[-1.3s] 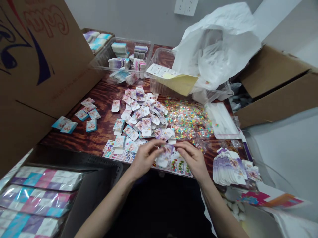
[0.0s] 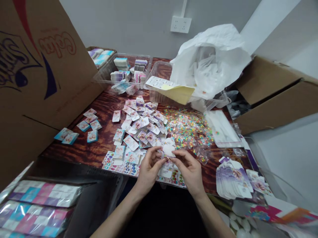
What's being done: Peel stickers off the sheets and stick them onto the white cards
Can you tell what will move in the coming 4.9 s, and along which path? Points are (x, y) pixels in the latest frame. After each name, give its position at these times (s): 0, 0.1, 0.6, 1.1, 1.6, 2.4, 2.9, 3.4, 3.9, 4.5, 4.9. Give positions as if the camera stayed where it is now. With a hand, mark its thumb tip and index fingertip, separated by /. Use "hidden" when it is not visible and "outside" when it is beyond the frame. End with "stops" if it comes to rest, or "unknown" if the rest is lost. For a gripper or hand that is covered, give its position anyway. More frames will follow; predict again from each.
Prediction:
small purple and white card box: (167, 164) (168, 165) (168, 172) (167, 172) (166, 176) (167, 145) hidden hidden hidden hidden hidden
small purple and white card box: hidden hidden hidden hidden hidden (166, 166) (164, 156) (166, 165) (164, 169) stops
left hand: (165, 159)/(163, 150) (164, 161)/(163, 151) (167, 164)/(164, 155) (167, 167)/(167, 157) (167, 169)/(168, 162) (160, 159)/(165, 156) (163, 154)/(163, 149) (162, 159)/(164, 154) (163, 163)/(165, 155) (163, 163)/(164, 152) (164, 161)/(167, 155)
right hand: (172, 158)/(172, 155) (173, 159)/(171, 159) (173, 161)/(171, 161) (172, 160)/(174, 162) (173, 165)/(171, 166) (171, 160)/(172, 164) (164, 151)/(169, 152) (168, 154)/(168, 147) (168, 159)/(169, 158) (169, 159)/(166, 159) (172, 161)/(168, 158)

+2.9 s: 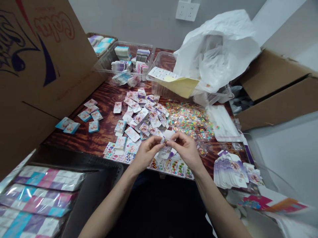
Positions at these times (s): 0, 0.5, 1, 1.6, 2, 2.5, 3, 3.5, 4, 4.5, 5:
small purple and white card box: (165, 147) (167, 155) (166, 159) (165, 161) (165, 160) (158, 134) stops
small purple and white card box: hidden hidden hidden hidden hidden (162, 157) (165, 158) (167, 155) (165, 157) (170, 157) (171, 163)
left hand: (165, 144)/(165, 141) (164, 149)/(166, 145) (165, 154)/(167, 146) (164, 153)/(166, 143) (166, 151)/(169, 146) (156, 135)/(159, 126) (163, 161)/(162, 150) (164, 147)/(167, 151) (167, 149)/(170, 148) (168, 155)/(169, 143) (169, 159)/(168, 147)
right hand: (167, 142)/(171, 143) (170, 145)/(171, 138) (170, 149)/(170, 148) (171, 150)/(168, 150) (174, 152)/(170, 149) (167, 155)/(168, 153) (168, 157)/(168, 152) (174, 154)/(174, 156) (167, 156)/(174, 160) (177, 150)/(178, 150) (176, 153)/(175, 152)

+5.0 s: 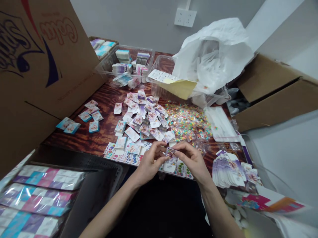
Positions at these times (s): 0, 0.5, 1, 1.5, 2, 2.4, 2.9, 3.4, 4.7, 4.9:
small purple and white card box: (170, 162) (169, 164) (164, 132) (158, 134) hidden hidden hidden hidden hidden hidden
small blue and white card box: (120, 143) (120, 143) (120, 143) (122, 140) (124, 134) (124, 130) stops
left hand: (169, 157)/(167, 146) (168, 159)/(169, 148) (161, 131)/(163, 121) (139, 151)/(132, 137) (142, 132)/(137, 124) (193, 157)/(198, 151) (232, 167)/(235, 156) (237, 169)/(237, 158) (231, 165)/(234, 155) (231, 163)/(232, 154)
right hand: (175, 151)/(174, 151) (174, 151)/(173, 153) (176, 145)/(176, 136) (166, 148)/(165, 151) (179, 151)/(174, 149) (237, 169)/(244, 164) (238, 170)/(239, 166) (242, 172)/(240, 167) (260, 187)/(242, 172) (272, 194)/(250, 179)

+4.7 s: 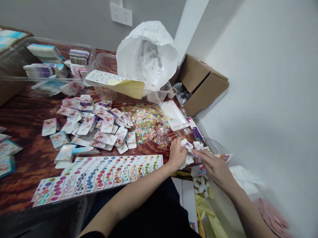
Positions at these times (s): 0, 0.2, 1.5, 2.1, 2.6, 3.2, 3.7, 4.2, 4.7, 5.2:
stack of flat purple and white cards: (187, 152) (186, 152) hidden (189, 143) stops
small bunch of purple and white cards: hidden hidden (201, 144) (201, 137) (141, 148) (135, 161) (138, 169) hidden hidden hidden
right hand: (202, 158)/(191, 151) (210, 160)/(197, 154) (200, 146)/(197, 141) (199, 143)/(197, 146) (147, 153)/(143, 143) (142, 152)/(146, 155) (137, 155)/(139, 158) (133, 164)/(140, 169) (133, 155)/(134, 149) (131, 156)/(129, 149)

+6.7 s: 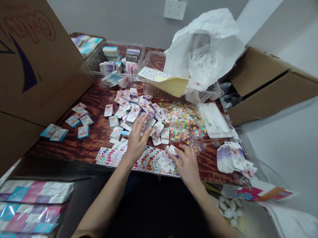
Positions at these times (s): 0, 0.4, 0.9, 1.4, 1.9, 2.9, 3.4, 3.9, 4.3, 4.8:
small purple and white card box: hidden (167, 161) (166, 163) (169, 162) (166, 163) (156, 130) stops
small purple and white card box: hidden hidden hidden hidden hidden (165, 159) (166, 158) (171, 156) (174, 155) (167, 142)
left hand: (152, 130)/(150, 118) (165, 153)/(169, 151) (168, 155)/(169, 157) (165, 155)/(167, 151) (167, 157)/(167, 149) (153, 144)/(155, 135) (158, 158)/(163, 154) (166, 156)/(165, 148) (170, 154)/(170, 151) (163, 140)/(163, 140)
right hand: (172, 155)/(173, 150) (173, 155)/(174, 158) (168, 155)/(173, 161) (172, 150)/(172, 146) (169, 152)/(171, 152) (169, 156)/(169, 156) (168, 155)/(172, 148) (174, 156)/(178, 149) (177, 155)/(176, 147) (171, 141)/(169, 131)

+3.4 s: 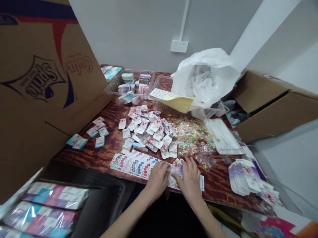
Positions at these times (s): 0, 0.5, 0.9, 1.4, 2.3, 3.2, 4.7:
small purple and white card box: (174, 172) (180, 171) (183, 169) (176, 154) (171, 153) (178, 163) (173, 165)
left hand: (167, 171)/(171, 168) (174, 170)/(174, 161) (179, 167)/(178, 165) (172, 152)/(172, 152) (174, 147)/(175, 154) (179, 156)/(178, 158) (175, 161)/(172, 148)
right hand: (176, 170)/(180, 162) (182, 170)/(186, 164) (185, 169)/(185, 161) (180, 153)/(178, 144) (178, 151)/(180, 154) (179, 149)/(184, 159) (177, 153)/(177, 153)

